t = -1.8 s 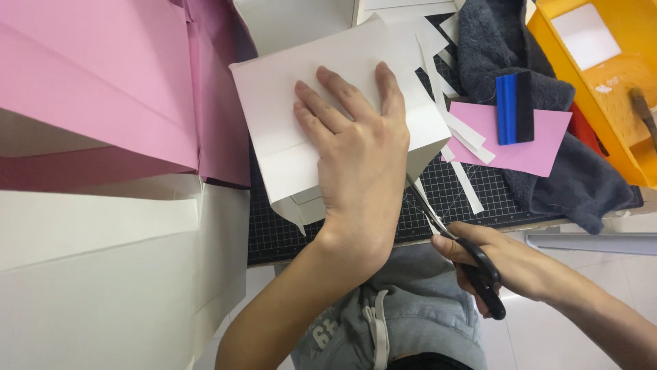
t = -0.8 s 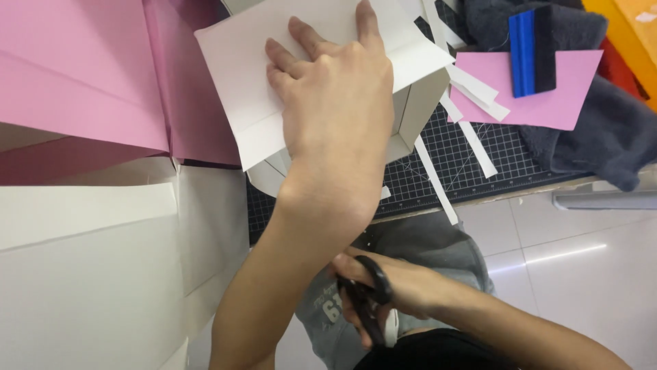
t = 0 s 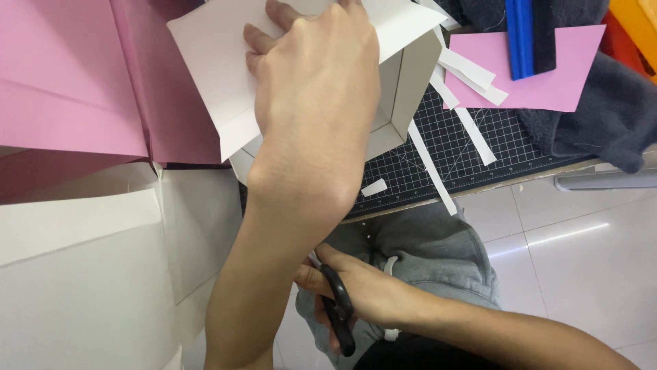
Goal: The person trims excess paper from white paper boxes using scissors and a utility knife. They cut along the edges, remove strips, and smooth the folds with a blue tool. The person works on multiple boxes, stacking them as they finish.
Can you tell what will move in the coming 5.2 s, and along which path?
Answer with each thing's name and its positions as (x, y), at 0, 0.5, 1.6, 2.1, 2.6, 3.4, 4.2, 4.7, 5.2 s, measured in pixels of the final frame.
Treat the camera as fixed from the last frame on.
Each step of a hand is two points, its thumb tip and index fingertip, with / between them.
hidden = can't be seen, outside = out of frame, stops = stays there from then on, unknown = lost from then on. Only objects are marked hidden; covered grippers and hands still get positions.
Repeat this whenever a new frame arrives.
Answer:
white paper box: (303, 72) (292, 62) (347, 86) (343, 68) (347, 68) (342, 77) (343, 81) (353, 59) (333, 115)
black-handled scissors: (331, 288) (343, 289) (491, 270) (488, 241) (481, 242) (361, 280) (386, 283) (523, 220) (516, 126)
left hand: (306, 63)/(337, 50) (287, 20)/outside (375, 179)/(387, 62) (394, 135)/(375, 30) (396, 114)/(374, 14) (401, 95)/(362, 6) (382, 80)/(374, 7) (232, 103)/(230, 106) (397, 215)/(397, 216)
right hand: (289, 267)/(295, 272) (318, 313)/(337, 301) (499, 292)/(453, 266) (482, 241)/(455, 242) (457, 254)/(462, 254) (336, 279)/(351, 292) (375, 316)/(380, 297) (510, 268)/(491, 221) (493, 182)/(480, 136)

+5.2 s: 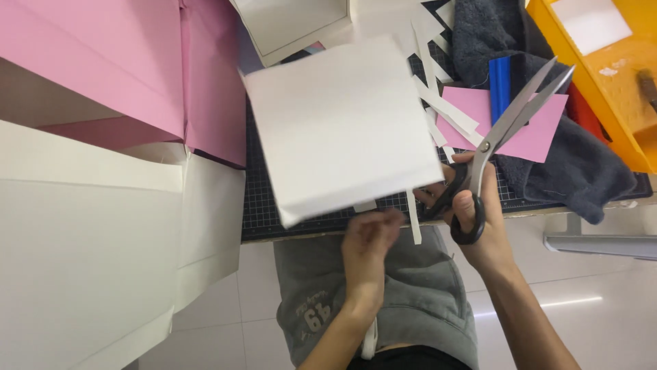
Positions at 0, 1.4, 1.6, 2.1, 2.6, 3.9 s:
white paper box: (341, 132) (340, 102) (340, 103) (339, 110) (338, 112) (332, 57)
black-handled scissors: (485, 154) (454, 255) (382, 284) (344, 294) (340, 300) (480, 135)
left hand: (384, 223)/(384, 224) (332, 155)/(370, 67) (332, 156)/(369, 67) (332, 152)/(366, 70) (337, 153)/(368, 71) (342, 143)/(360, 149)
right hand: (462, 195)/(459, 162) (430, 272)/(444, 275) (385, 309)/(378, 303) (316, 292)/(332, 305) (310, 309)/(331, 312) (501, 182)/(487, 156)

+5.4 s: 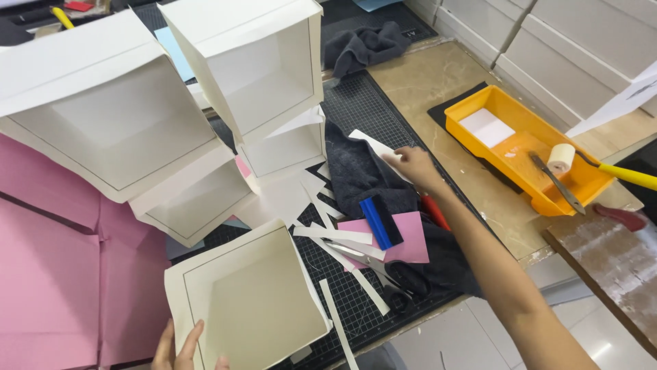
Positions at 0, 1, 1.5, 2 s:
dark gray towel: (385, 190) (399, 143) (406, 120) (438, 141)
left hand: (223, 354)/(198, 325) (231, 366)/(188, 335) unknown

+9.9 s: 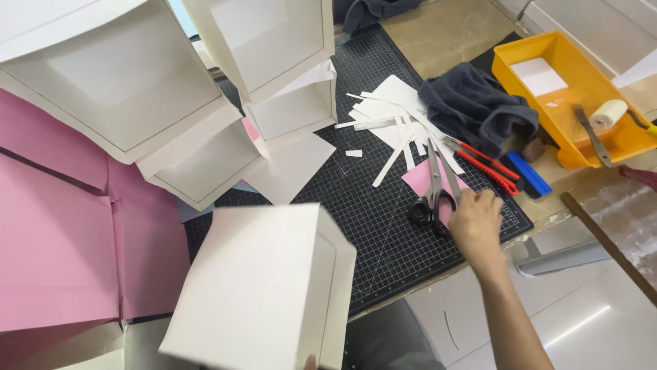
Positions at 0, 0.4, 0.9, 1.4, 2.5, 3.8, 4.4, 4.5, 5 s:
white paper box: hidden (304, 232) (297, 236) (273, 271) (273, 273) (321, 212) stops
L-shaped metal ruler: (452, 180) (456, 200) (456, 162) (414, 185) (478, 164) (365, 287) (381, 278) stops
right hand: (446, 204)/(458, 197) (460, 223)/(459, 215) (441, 263)/(457, 236) (443, 279)/(446, 243) (513, 248)/(514, 215) (370, 280)/(365, 288) (399, 247)/(374, 236) (455, 206)/(438, 186) (462, 191)/(477, 187)

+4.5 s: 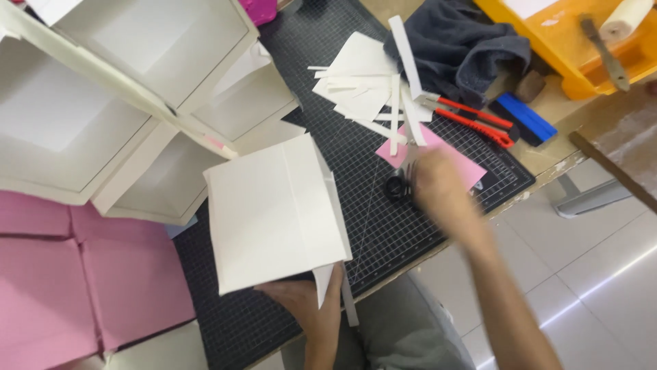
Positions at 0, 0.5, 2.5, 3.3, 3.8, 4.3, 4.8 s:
white paper box: (277, 214) (276, 213) (275, 206) (262, 225) (256, 257) (253, 230) (275, 222)
red utility knife: (471, 119) (446, 123) (359, 285) (380, 266) (375, 259) (332, 237) (343, 211)
L-shaped metal ruler: (346, 283) (345, 277) (341, 238) (341, 233) (336, 217) (310, 203) (308, 167)
left hand: (339, 259)/(245, 275) (342, 259)/(250, 282) (342, 256)/(295, 251) (327, 285)/(230, 303) (294, 311)/(183, 313) (312, 285)/(223, 304) (332, 278)/(246, 294)
right hand: (428, 177)/(406, 157) (436, 157)/(455, 149) (373, 333)/(359, 274) (358, 309)/(365, 288) (347, 289)/(362, 250) (320, 277)/(323, 249) (332, 247)/(338, 225)

